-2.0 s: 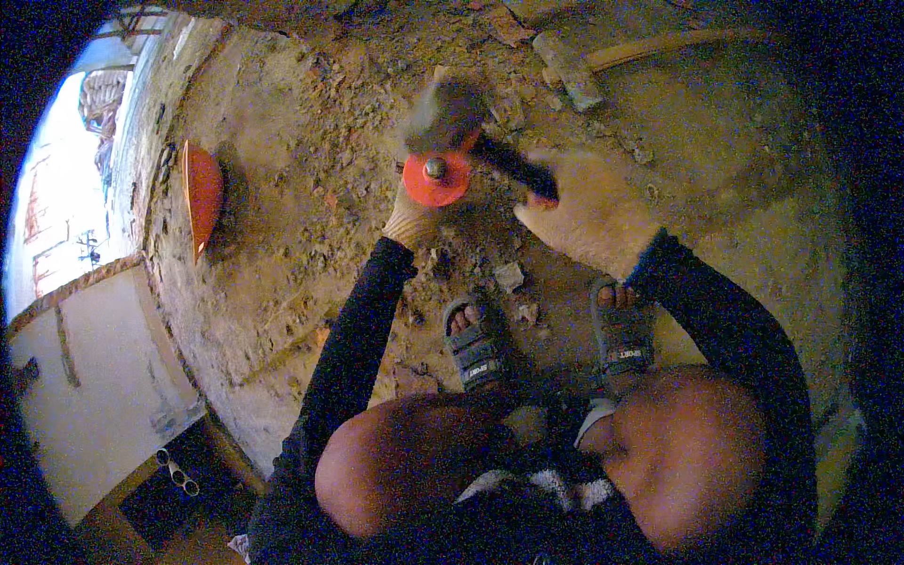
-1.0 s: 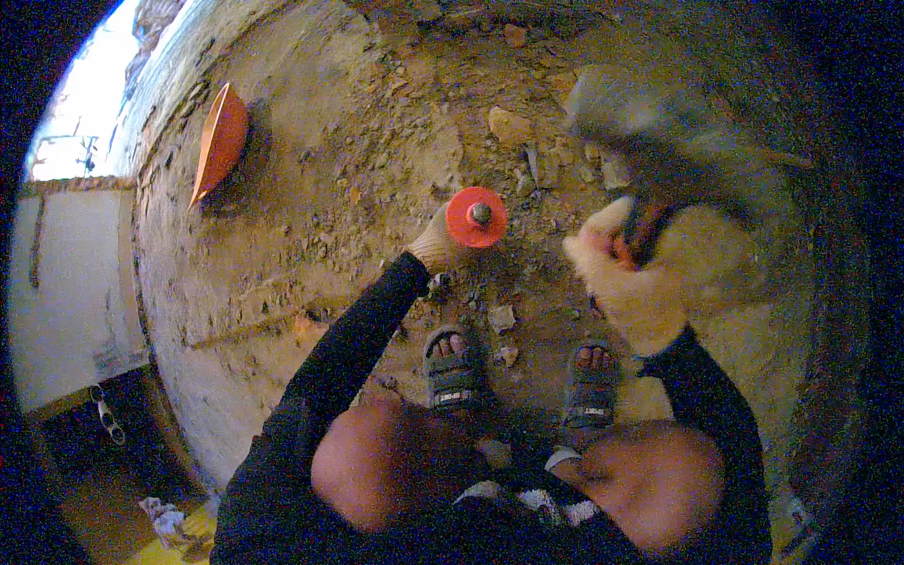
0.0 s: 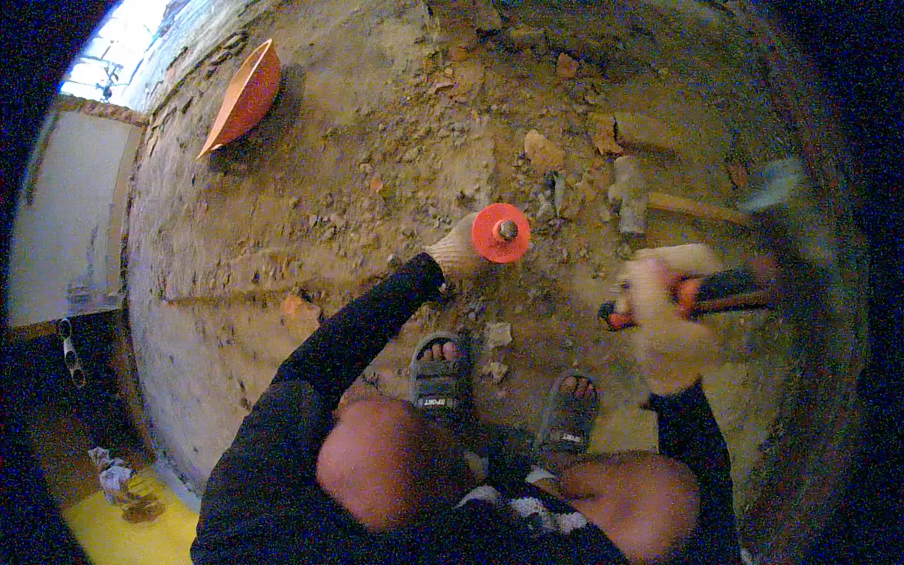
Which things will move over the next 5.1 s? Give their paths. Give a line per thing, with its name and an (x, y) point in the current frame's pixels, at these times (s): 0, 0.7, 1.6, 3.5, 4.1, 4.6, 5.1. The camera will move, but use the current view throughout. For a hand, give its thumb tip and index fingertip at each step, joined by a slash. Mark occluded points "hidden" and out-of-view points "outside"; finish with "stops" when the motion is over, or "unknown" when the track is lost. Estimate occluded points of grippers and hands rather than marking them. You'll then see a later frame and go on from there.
chisel with orange hand guard: (500, 233) (499, 229) (402, 180) (421, 166) (453, 192) (448, 182) (469, 192)
club hammer with black and orange handle: (734, 287) (577, 257) (594, 290) (576, 364) (575, 362) (575, 359) (588, 310)
left hand: (503, 240)/(515, 225) (508, 239)/(518, 226) (433, 187)/(428, 182) (448, 176)/(441, 160) (460, 197)/(461, 180) (479, 195)/(474, 177) (473, 194)/(477, 174)
right hand: (633, 272)/(641, 281) (574, 308)/(592, 308) (572, 337)/(587, 340) (557, 392)/(565, 394) (560, 390)/(566, 392) (558, 386)/(566, 392) (572, 351)/(583, 349)

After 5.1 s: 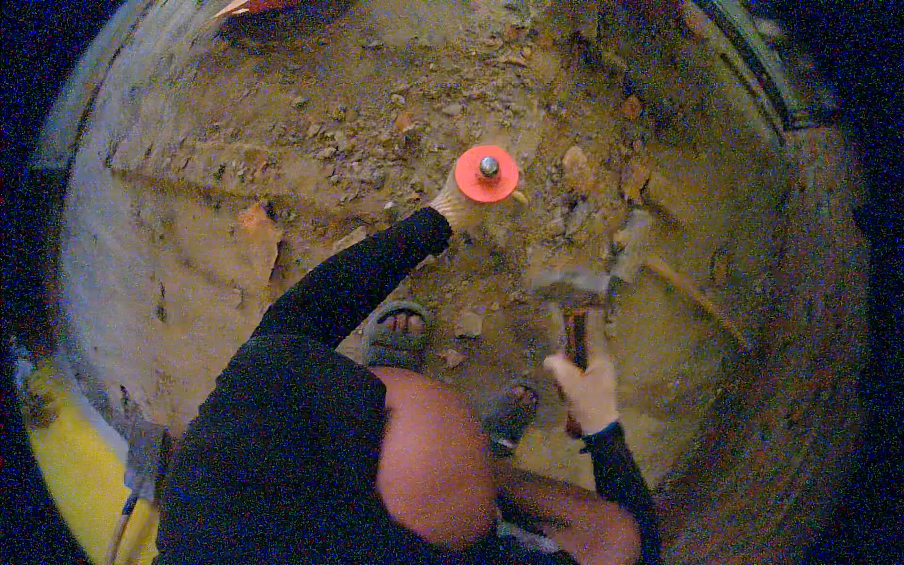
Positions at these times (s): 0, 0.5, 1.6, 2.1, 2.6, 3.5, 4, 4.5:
chisel with orange hand guard: (486, 174) (516, 214) (514, 207) (500, 204) (507, 197) (409, 170) (493, 167) (516, 181)
club hammer with black and orange handle: (575, 322) (576, 227) (634, 198) (663, 193) (610, 266) (529, 399) stops
left hand: (490, 177)/(500, 160) (530, 221)/(538, 205) (516, 213)/(534, 209) (495, 200)/(511, 188) (514, 213)/(525, 188) (422, 172)/(432, 163) (516, 189)/(504, 191) (526, 211)/(525, 197)
right hand: (550, 356)/(558, 358) (571, 268)/(587, 260) (599, 254)/(614, 247) (609, 249)/(629, 242) (610, 306)/(624, 300) (510, 429)/(518, 431) (511, 422)/(512, 422) (513, 418)/(516, 423)

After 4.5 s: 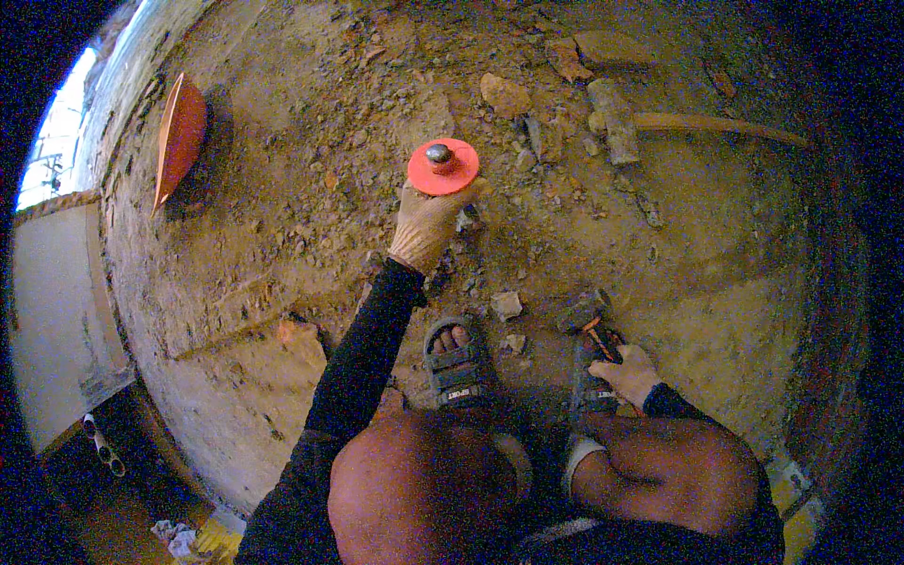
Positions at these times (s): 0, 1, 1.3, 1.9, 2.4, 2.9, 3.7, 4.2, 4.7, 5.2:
chisel with orange hand guard: (444, 167) (493, 189) (500, 182) (505, 198) (508, 197) (509, 191) (508, 197) (510, 196) (507, 199) (487, 203)
club hammer with black and orange handle: (600, 339) (758, 175) (586, 174) (630, 196) (641, 185) (615, 196) (716, 135) (622, 184) (588, 216) (601, 323)
left hand: (471, 186)/(464, 171) (505, 192)/(498, 170) (517, 193)/(507, 163) (526, 208)/(513, 177) (528, 207)/(512, 176) (528, 203)/(513, 170) (526, 205)/(511, 173) (523, 201)/(512, 174) (522, 204)/(512, 177) (500, 213)/(486, 180)
right hand: (594, 369)/(603, 370) (661, 246)/(677, 233) (603, 250)/(617, 237) (622, 276)/(640, 270) (629, 256)/(646, 254) (620, 272)/(637, 260) (684, 219)/(699, 206) (629, 272)/(639, 256) (621, 255)/(635, 255) (599, 358)/(608, 348)

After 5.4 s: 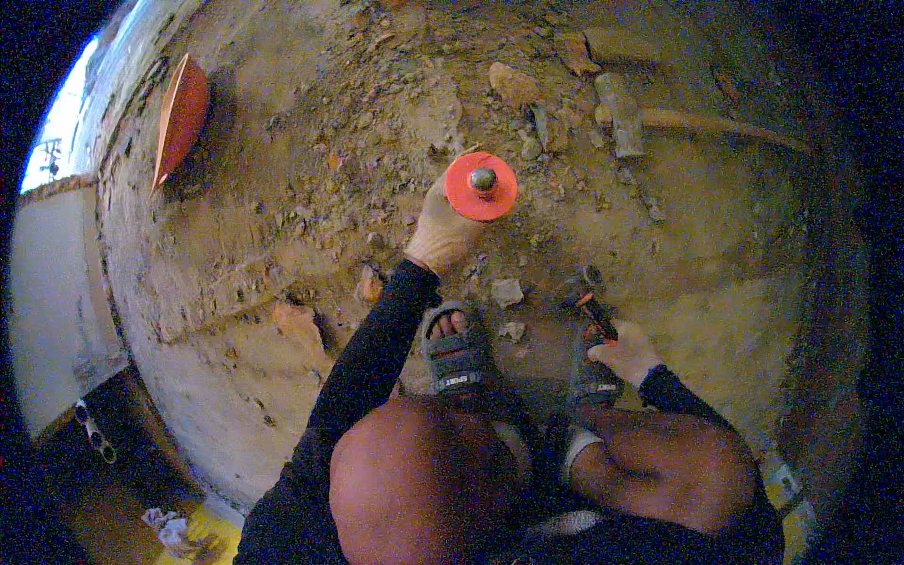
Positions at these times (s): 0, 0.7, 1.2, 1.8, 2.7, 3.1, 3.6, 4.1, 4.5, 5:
chisel with orange hand guard: (480, 186) (473, 183) (510, 299) (437, 190) (424, 191) (419, 194) (442, 180) (488, 145) (452, 135) (487, 165)
club hammer with black and orange handle: (596, 314) (590, 308) (590, 307) (592, 304) (590, 299) (520, 205) (564, 256) stops
left hand: (495, 200)/(481, 163) (460, 195)/(458, 124) (521, 310)/(517, 295) (417, 146)/(421, 150) (409, 162)/(407, 141) (414, 178)/(403, 149) (453, 195)/(433, 136) (498, 163)/(485, 120) (479, 157)/(460, 114) (496, 176)/(500, 157)
right hand: (594, 351)/(602, 340) (592, 348)/(597, 344) (592, 347)/(595, 343) (592, 347)/(595, 344) (591, 335)/(598, 333) (539, 250)/(551, 242) (569, 299)/(585, 298) stops

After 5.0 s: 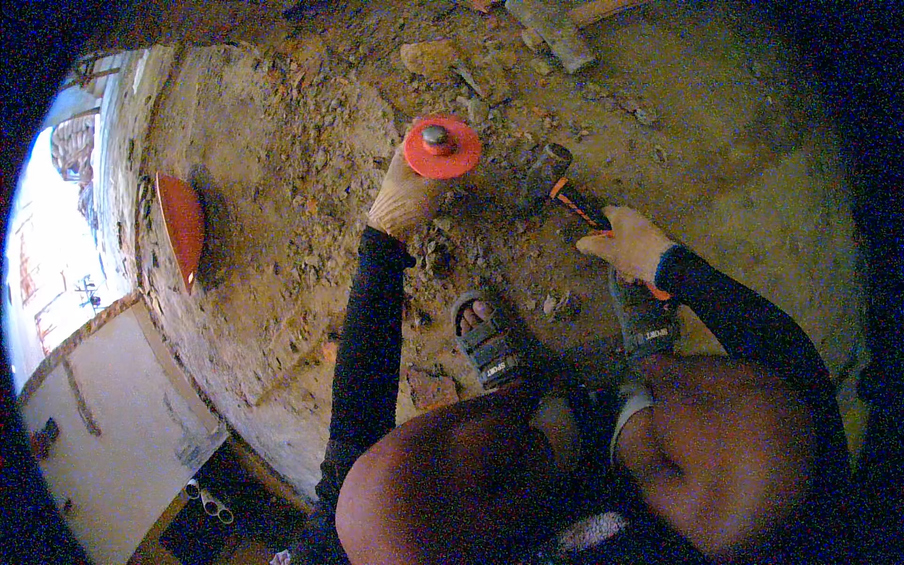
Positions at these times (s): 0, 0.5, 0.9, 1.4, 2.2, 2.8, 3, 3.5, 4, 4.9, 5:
chisel with orange hand guard: (441, 148) (429, 152) (509, 193) (501, 194) (524, 210) (563, 239) (569, 250) (524, 168) (494, 172) (488, 167) (487, 167)
club hammer with black and orange handle: (575, 201) (577, 200) (574, 203) (653, 196) (597, 238) (641, 265) (642, 261) (724, 169) (735, 158) (790, 182) (788, 198)
left hand: (454, 156)/(451, 134) (461, 155)/(456, 141) (520, 192)/(516, 168) (522, 196)/(515, 177) (538, 222)/(532, 183) (563, 231)/(560, 222) (568, 234)/(565, 222) (541, 180)/(529, 159) (516, 180)/(505, 159) (502, 166)/(497, 153) (504, 167)/(499, 154)
right hand: (583, 245)/(607, 244) (581, 247)/(600, 244) (581, 247)/(600, 248) (622, 231)/(626, 208) (593, 268)/(601, 247) (623, 295)/(630, 279) (628, 288)/(638, 276) (653, 188)/(658, 176) (652, 161)/(668, 172) (683, 153)/(687, 166) (657, 157)/(664, 167)

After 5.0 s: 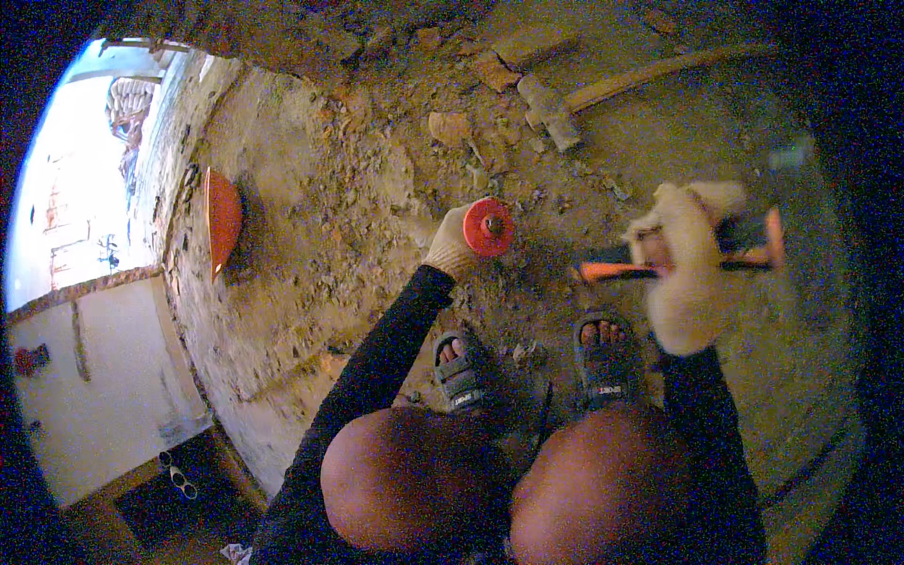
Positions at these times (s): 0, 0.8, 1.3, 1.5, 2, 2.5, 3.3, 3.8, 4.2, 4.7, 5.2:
chisel with orange hand guard: (487, 227) (488, 270) (485, 373) (476, 402) (496, 403) (504, 401) (396, 162) (361, 212) (435, 174) (480, 185) (487, 190)
club hammer with black and orange handle: (734, 260) (581, 264) (603, 342) (600, 337) (610, 327) (610, 322) (607, 312) (602, 317) (609, 318) (638, 230) (581, 188)
left hand: (501, 229)/(500, 217) (499, 270)/(507, 246) (496, 370)/(509, 341) (489, 394)/(495, 368) (494, 390)/(507, 368) (499, 386)/(513, 369) (431, 170)/(418, 171) (384, 201)/(380, 197) (444, 178)/(448, 169) (483, 191)/(488, 181) (492, 199)/(499, 192)
right hand: (607, 227)/(614, 236) (554, 291)/(568, 283) (594, 364)/(605, 354) (590, 356)/(601, 350) (593, 340)/(604, 347) (594, 335)/(604, 343) (601, 331)/(598, 336) (602, 327)/(588, 330) (623, 354)/(612, 356) (620, 293)/(620, 283) (570, 258)/(575, 250)

